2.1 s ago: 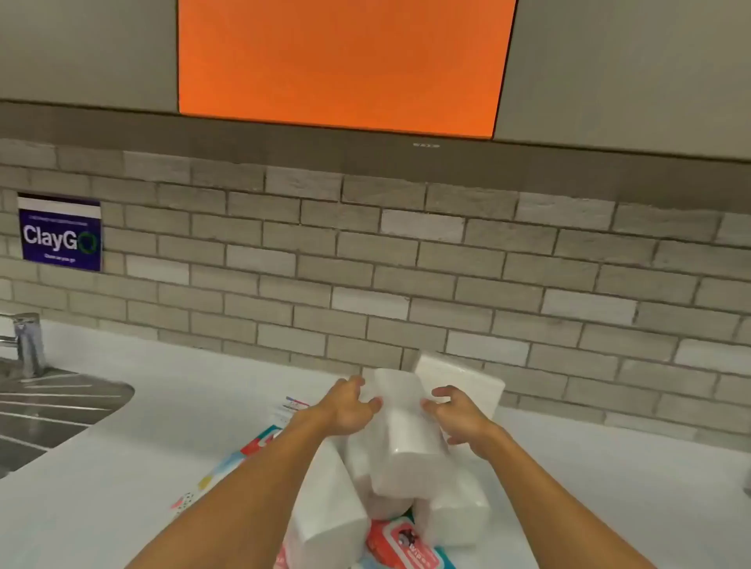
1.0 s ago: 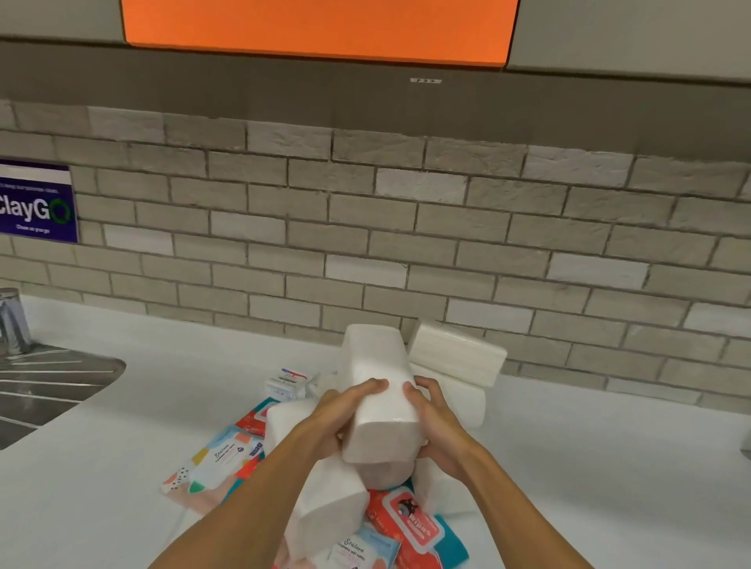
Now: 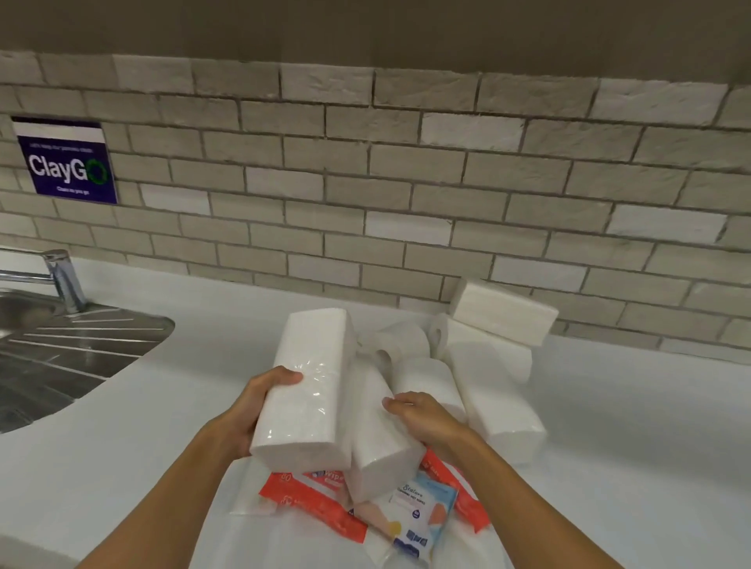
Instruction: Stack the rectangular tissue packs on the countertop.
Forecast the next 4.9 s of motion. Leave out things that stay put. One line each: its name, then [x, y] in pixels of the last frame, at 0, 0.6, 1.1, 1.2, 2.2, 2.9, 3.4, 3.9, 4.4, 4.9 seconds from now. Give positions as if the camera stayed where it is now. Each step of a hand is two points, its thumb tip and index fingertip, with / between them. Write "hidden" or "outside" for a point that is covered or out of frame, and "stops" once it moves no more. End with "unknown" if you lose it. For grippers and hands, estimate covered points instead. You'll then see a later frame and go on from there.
white rectangular tissue pack: [307, 389] [306, 400] [301, 371] [305, 366] [571, 368] outside [745, 410] [741, 421] outside outside
white rectangular tissue pack: [378, 432] [370, 434] [375, 405] [385, 397] [712, 417] outside outside outside stops
left hand: [302, 388]/[316, 388] [292, 400]/[310, 398] [276, 381]/[309, 372] [278, 377]/[313, 369] [592, 347]/[587, 362] outside outside/[734, 393] outside/[708, 393] outside/[722, 393] outside/[728, 393]
right hand: [381, 401]/[384, 410] [352, 408]/[373, 418] [367, 393]/[406, 371] [381, 391]/[420, 369] [725, 416]/outside outside outside outside outside outside

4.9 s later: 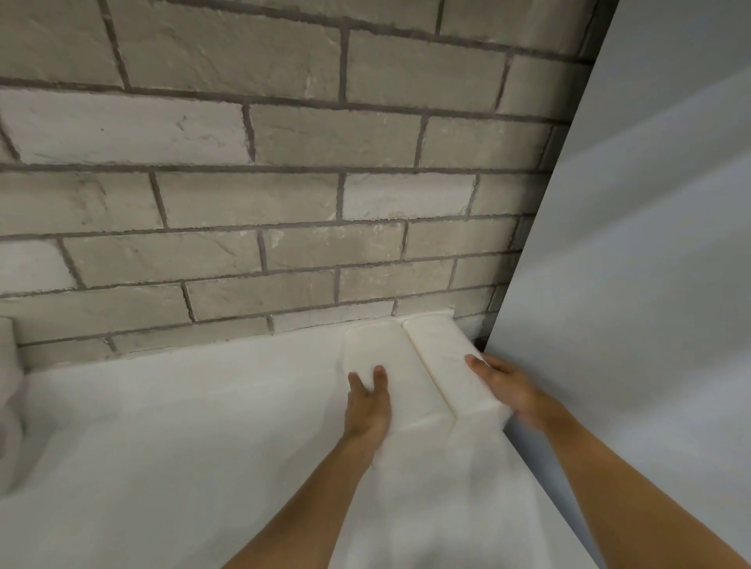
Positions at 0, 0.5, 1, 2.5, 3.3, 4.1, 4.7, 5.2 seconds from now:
white rectangular tissue pack: [455, 375] [437, 367] stops
white rectangular tissue pack: [9, 358] [9, 358] [9, 358] [9, 358] [9, 358] outside outside outside
left hand: [378, 363]/[351, 368] [339, 382]/[323, 372] [204, 468]/[191, 418] outside unknown
right hand: [466, 356]/[462, 359] [475, 357]/[473, 351] [326, 412]/[309, 396] outside outside outside outside outside

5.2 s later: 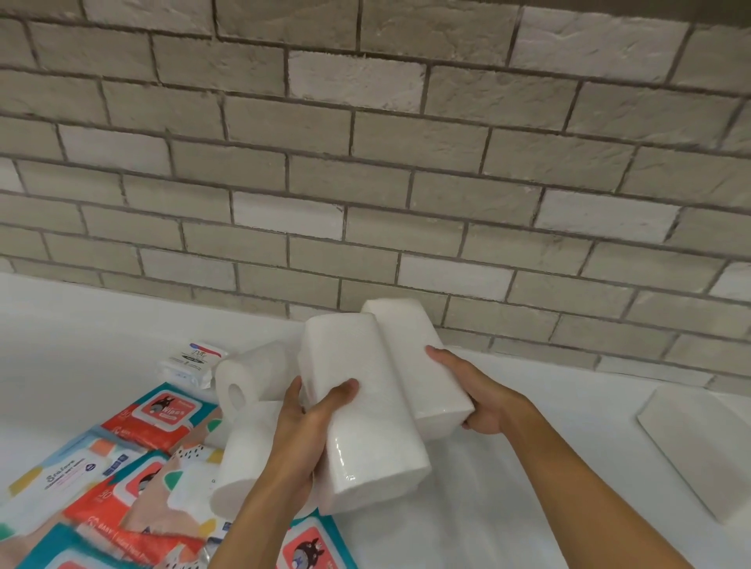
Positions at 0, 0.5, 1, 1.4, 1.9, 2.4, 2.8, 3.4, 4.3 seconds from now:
white rectangular tissue pack: [364, 411] [365, 421] [401, 435] [510, 455] [676, 478] [727, 470] [713, 460] [718, 477] [711, 418]
white rectangular tissue pack: [419, 366] [443, 386] [532, 444] [707, 503] outside outside outside outside outside
left hand: [361, 388]/[329, 371] [360, 413]/[345, 380] [399, 434]/[397, 395] [554, 467]/[525, 410] outside/[720, 428] outside outside outside/[749, 424] outside/[748, 400]
right hand: [426, 351]/[420, 374] [449, 380]/[432, 387] [550, 447]/[514, 449] [727, 518]/[679, 496] outside outside outside outside outside

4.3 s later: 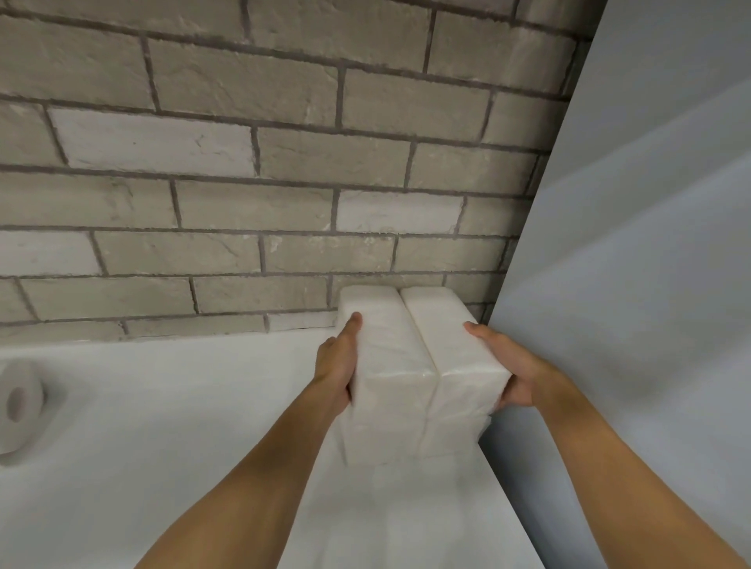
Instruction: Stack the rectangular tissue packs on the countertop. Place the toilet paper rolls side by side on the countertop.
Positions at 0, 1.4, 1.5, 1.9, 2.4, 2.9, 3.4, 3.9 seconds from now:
white rectangular tissue pack: [381, 436] [391, 428] [392, 429] [394, 431] [374, 398] stops
left hand: [364, 313]/[371, 334] [410, 442]/[354, 358] [413, 441]/[351, 359] [415, 438]/[354, 356] [329, 465]/[293, 388] [57, 555]/[52, 457] outside outside
right hand: [463, 327]/[458, 352] [455, 420]/[471, 381] [456, 419]/[471, 382] [457, 421]/[474, 385] [459, 417]/[480, 397] [176, 469]/[180, 434] outside outside

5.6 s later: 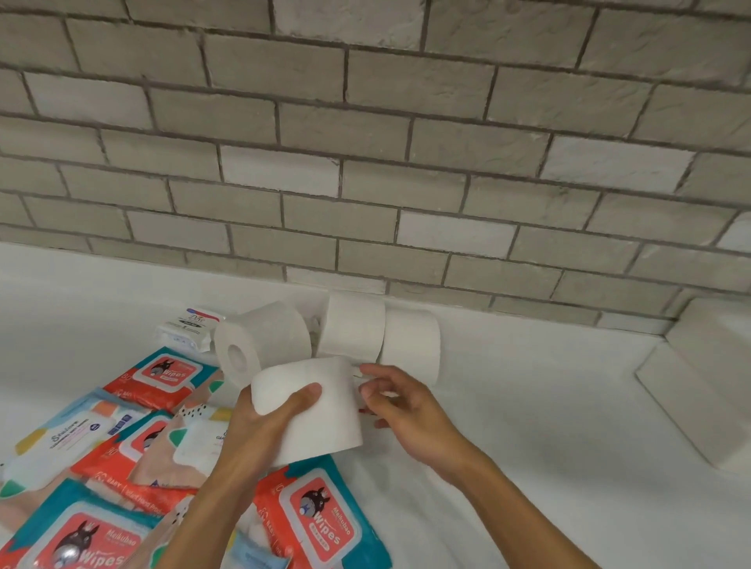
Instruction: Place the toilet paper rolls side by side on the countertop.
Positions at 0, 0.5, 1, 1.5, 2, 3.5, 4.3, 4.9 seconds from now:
white toilet paper roll: [307, 408] [314, 409] [307, 413] [347, 414] [429, 427] [559, 361] [573, 363] [574, 366]
white toilet paper roll: [411, 344] [406, 350] [398, 347] [466, 369] [536, 412] [637, 373] [643, 372] [647, 376]
left hand: [313, 387]/[283, 373] [321, 382]/[297, 371] [315, 387]/[290, 375] [353, 396]/[334, 373] [462, 414]/[413, 379] [606, 384]/[550, 334] [622, 392]/[551, 344] [571, 390]/[532, 353]
right hand: [363, 388]/[358, 364] [409, 365]/[392, 306] [397, 377]/[395, 314] [453, 370]/[494, 324] [523, 409]/[583, 378] [617, 382]/[671, 369] [646, 388]/[653, 376] [635, 391]/[628, 377]

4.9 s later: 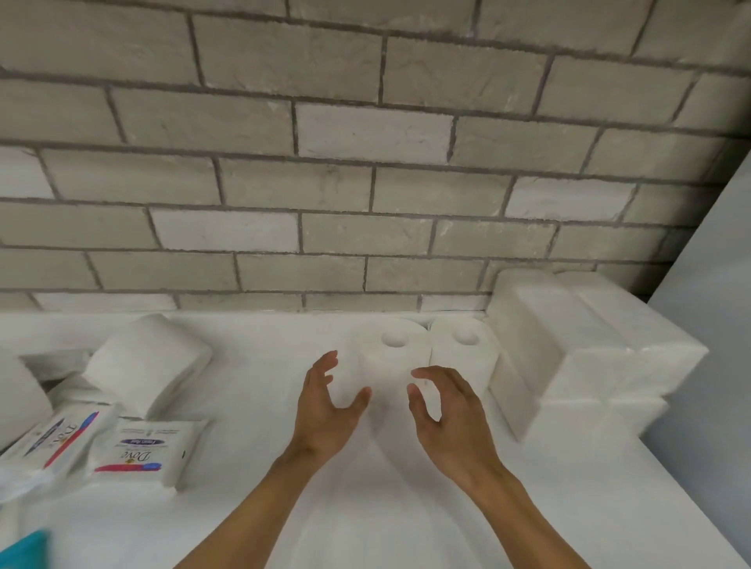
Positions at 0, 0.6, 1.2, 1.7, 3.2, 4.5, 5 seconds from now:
white toilet paper roll: [18, 399] [18, 399] [30, 379] [63, 383] [46, 366] [331, 339] [387, 311]
white toilet paper roll: [148, 364] [148, 364] [148, 364] [147, 365] [211, 378] [457, 350] [472, 310]
left hand: [369, 390]/[336, 355] [115, 420]/[106, 391] outside outside outside [340, 367]/[266, 299] [415, 329]/[353, 279]
right hand: [411, 387]/[410, 371] [169, 433]/[159, 427] [18, 457]/[12, 440] [53, 404]/[84, 358] [106, 402]/[183, 351] [414, 360]/[491, 324] [441, 322]/[505, 285]

